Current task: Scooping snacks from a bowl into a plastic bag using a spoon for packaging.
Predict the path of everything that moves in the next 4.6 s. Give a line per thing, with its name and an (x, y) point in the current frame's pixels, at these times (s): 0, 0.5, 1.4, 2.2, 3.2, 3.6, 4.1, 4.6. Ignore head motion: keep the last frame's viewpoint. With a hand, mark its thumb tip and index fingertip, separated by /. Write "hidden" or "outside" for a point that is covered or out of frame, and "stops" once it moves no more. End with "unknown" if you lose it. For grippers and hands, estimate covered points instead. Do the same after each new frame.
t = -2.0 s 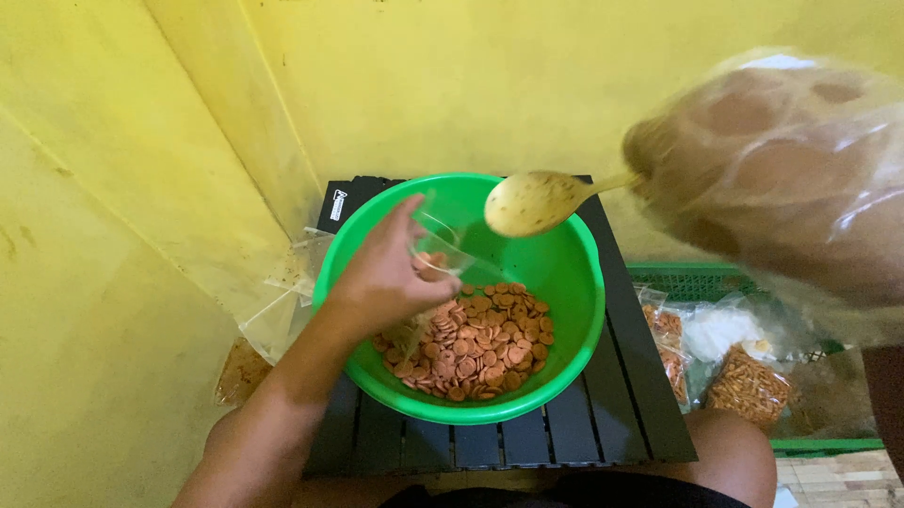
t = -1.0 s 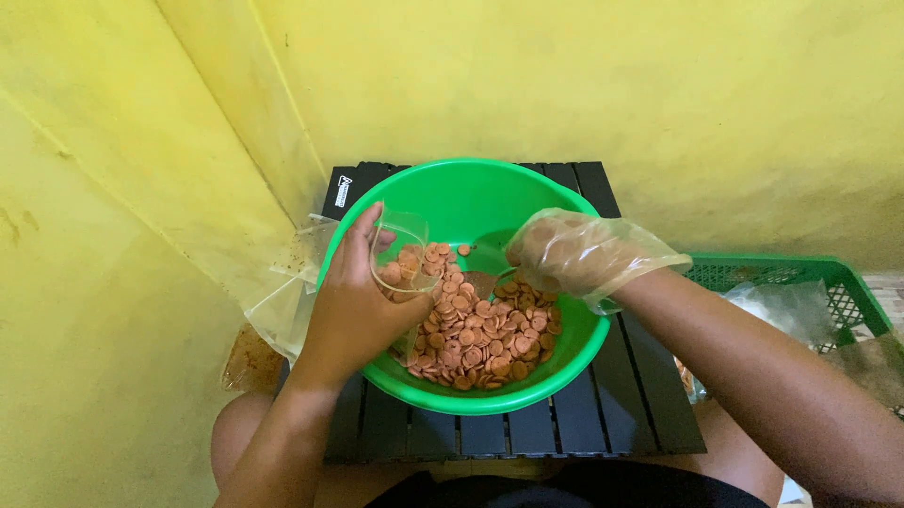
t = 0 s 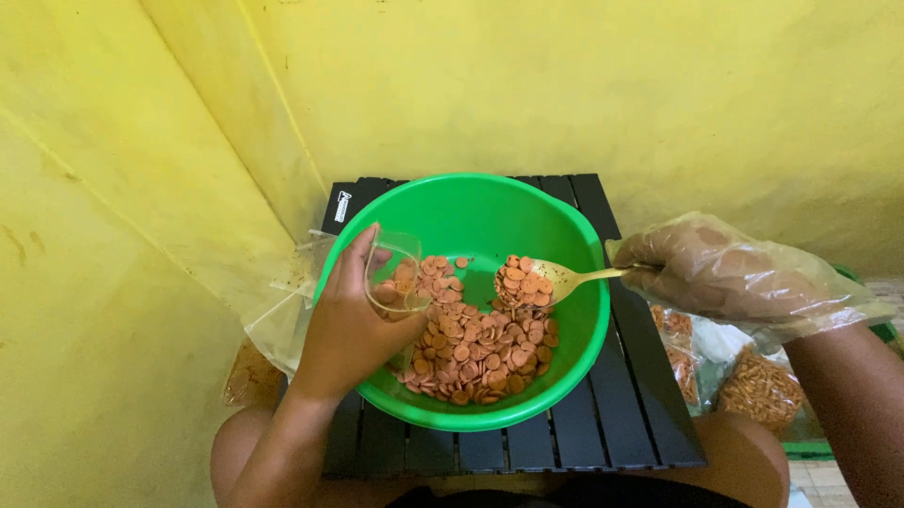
gold metal spoon: (582, 277) (578, 283) (578, 379) (646, 302) (586, 286) (587, 284) (557, 269) (539, 273)
clear plastic zip bag: (398, 291) (401, 290) (400, 291) (450, 286) (476, 299) stops
left hand: (434, 310)/(376, 229) (432, 311)/(379, 225) (437, 309)/(378, 227) (452, 315)/(453, 228) (471, 337)/(486, 252) (476, 338)/(487, 249) (482, 344)/(489, 249) (481, 347)/(495, 255)
right hand: (627, 275)/(623, 282) (627, 284)/(625, 286) (650, 417)/(622, 420) (758, 321)/(755, 319) (637, 292)/(652, 296) (632, 291)/(642, 297) (593, 255)/(599, 258) (559, 237)/(572, 236)

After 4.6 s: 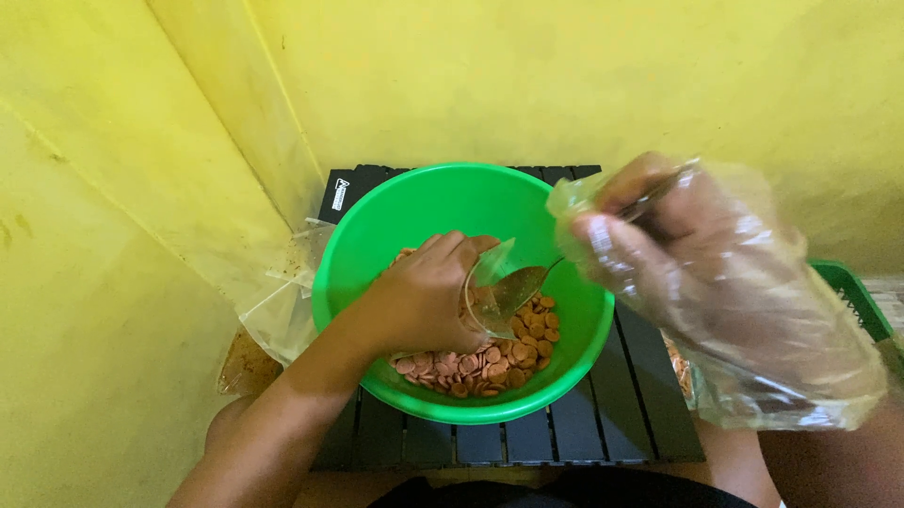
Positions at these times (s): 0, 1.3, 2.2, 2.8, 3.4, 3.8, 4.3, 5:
gold metal spoon: (551, 268) (644, 156) (493, 234) (586, 242) (614, 281) (647, 259) (605, 258) (583, 250)
clear plastic zip bag: (477, 299) (404, 260) (389, 275) (394, 276) (462, 284) (471, 286) (476, 285) (403, 278)
left hand: (484, 340)/(499, 247) (444, 280)/(399, 185) (423, 301)/(376, 213) (427, 303)/(384, 215) (480, 321)/(468, 230) (465, 319)/(474, 231) (474, 325)/(475, 232) (428, 306)/(398, 215)
right hand: (573, 230)/(586, 230) (799, 136)/(743, 155) (511, 207)/(513, 204) (666, 211)/(660, 225) (696, 267)/(696, 269) (755, 240)/(752, 243) (672, 238)/(685, 245) (631, 232)/(631, 223)

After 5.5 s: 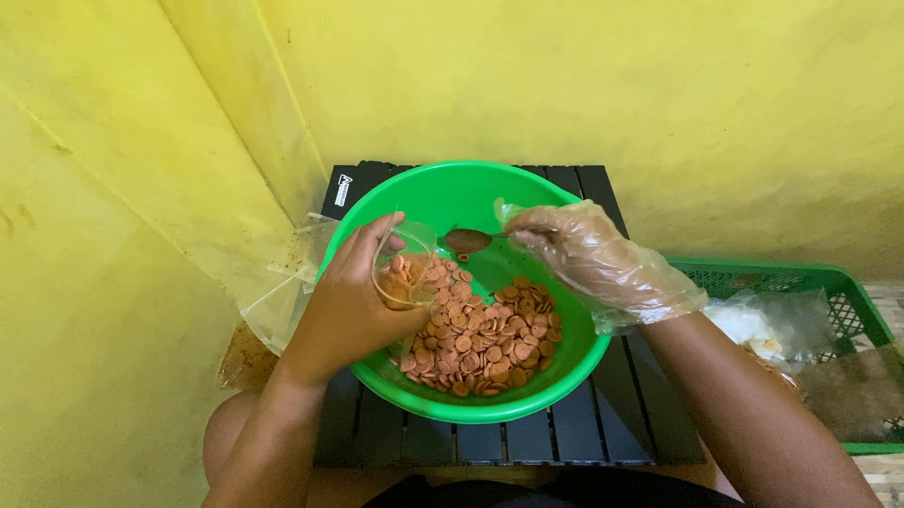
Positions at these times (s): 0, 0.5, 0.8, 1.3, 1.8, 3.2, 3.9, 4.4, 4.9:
gold metal spoon: (494, 236) (494, 237) (494, 239) (493, 240) (491, 246) (489, 239) (485, 241) (470, 245) (483, 241)
right hand: (517, 232)/(507, 228) (514, 234)/(501, 230) (514, 238)/(501, 234) (516, 237)/(501, 233) (511, 244)/(500, 238) (510, 231)/(502, 221) (497, 230)/(493, 223) (486, 235)/(478, 239) (494, 224)/(489, 228)

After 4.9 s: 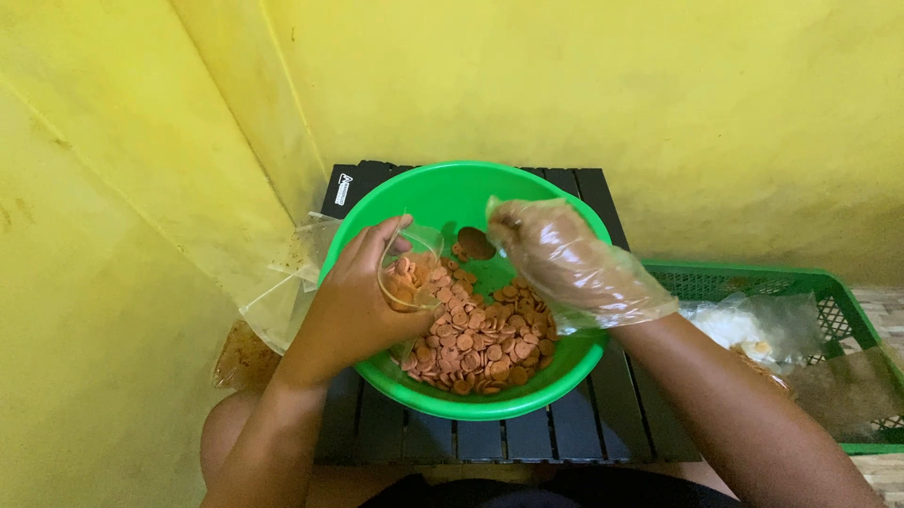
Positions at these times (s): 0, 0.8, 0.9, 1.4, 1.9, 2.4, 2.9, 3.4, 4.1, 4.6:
gold metal spoon: (484, 240) (501, 248) (510, 243) (604, 241) (596, 229) (581, 205) (528, 201) (524, 212) (511, 216) (535, 208)
clear plastic zip bag: (410, 281) (409, 280) (408, 280) (426, 278) (485, 277) (459, 288) (465, 293) (466, 299) stops
left hand: (436, 311)/(409, 220) (436, 313)/(409, 220) (436, 313)/(409, 220) (449, 313)/(428, 218) (483, 316)/(474, 228) (471, 325)/(478, 221) (469, 332)/(493, 230) (474, 334)/(498, 227) (473, 335)/(496, 218) (484, 339)/(502, 218)
right hand: (496, 224)/(491, 228) (528, 216)/(525, 220) (542, 210)/(539, 215) (685, 209)/(670, 243) (661, 193)/(658, 202) (609, 156)/(637, 153) (535, 130)/(555, 146) (531, 132)/(559, 144) (517, 145)/(540, 160) (516, 152)/(546, 179)

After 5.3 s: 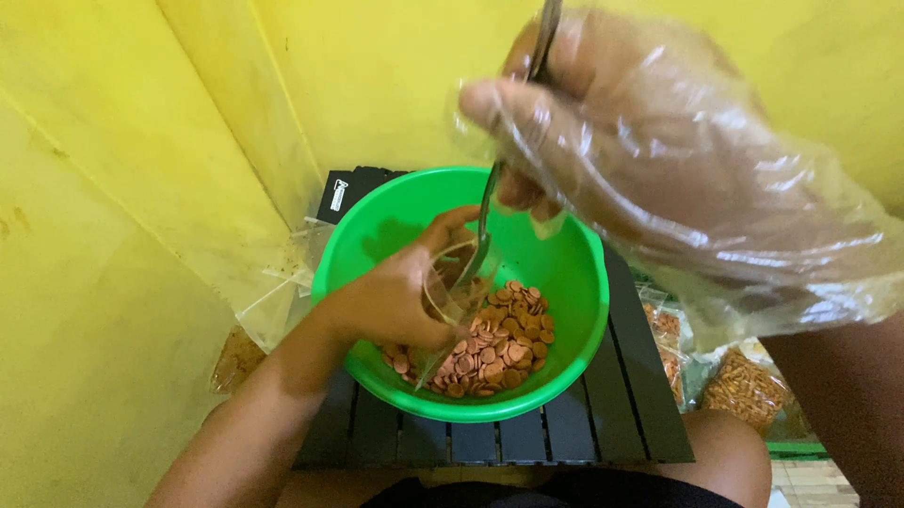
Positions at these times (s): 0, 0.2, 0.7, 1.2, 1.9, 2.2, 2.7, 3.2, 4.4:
gold metal spoon: (489, 190) (474, 196) (601, 134) (514, 298) (521, 351) stops
clear plastic zip bag: (451, 301) (449, 305) (414, 275) (419, 266) (481, 252) (473, 266) (483, 261) (454, 259) (457, 292)
left hand: (470, 332)/(488, 215) (459, 332)/(486, 214) (430, 283)/(413, 183) (454, 284)/(407, 180) (460, 250)/(420, 189) (428, 250)/(425, 241) (472, 292)/(444, 231) (477, 301)/(453, 242) (454, 272)/(455, 252)
right hand: (465, 105)/(492, 138) (451, 99)/(484, 134) (786, 23)/(741, 67) (531, 342)/(530, 326) (517, 248)/(520, 252) (517, 247)/(518, 247) (523, 247)/(523, 249) (481, 315)/(478, 260) (481, 307)/(470, 270)

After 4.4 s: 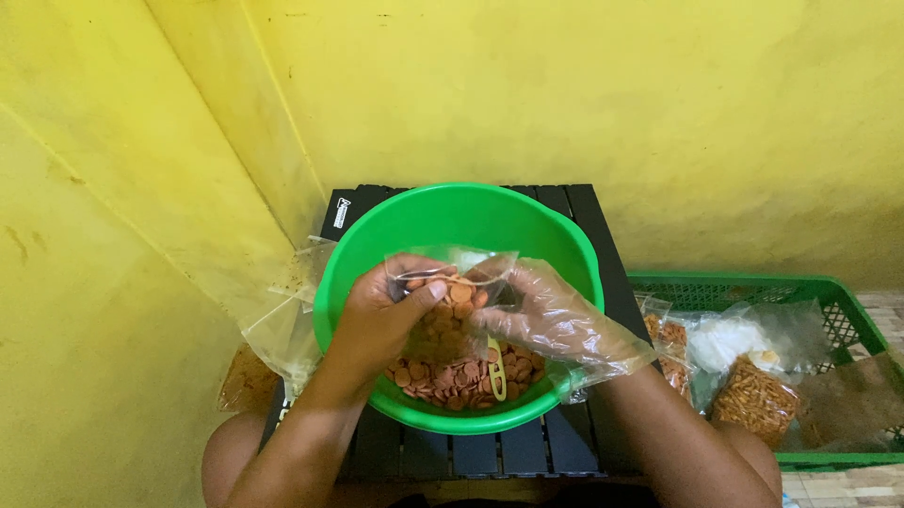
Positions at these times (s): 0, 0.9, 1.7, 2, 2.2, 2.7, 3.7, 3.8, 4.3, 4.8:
clear plastic zip bag: (451, 303) (458, 323) (461, 336) (466, 343) (471, 346) (461, 341) (467, 329) (470, 328) (463, 319) (473, 326)
left hand: (447, 284)/(448, 265) (460, 294)/(459, 285) (465, 296)/(468, 286) (462, 297)/(468, 291) (468, 300)/(475, 292) (462, 291)/(465, 290) (451, 284)/(457, 280) (453, 284)/(458, 284) (437, 276)/(448, 279) (462, 289)/(464, 286)
right hand: (475, 317)/(464, 282) (496, 290)/(487, 289) (493, 294)/(487, 286) (493, 304)/(487, 292) (497, 308)/(484, 298) (501, 293)/(493, 283) (511, 289)/(506, 285) (509, 294)/(505, 289) (511, 290)/(509, 281) (518, 284)/(512, 280)

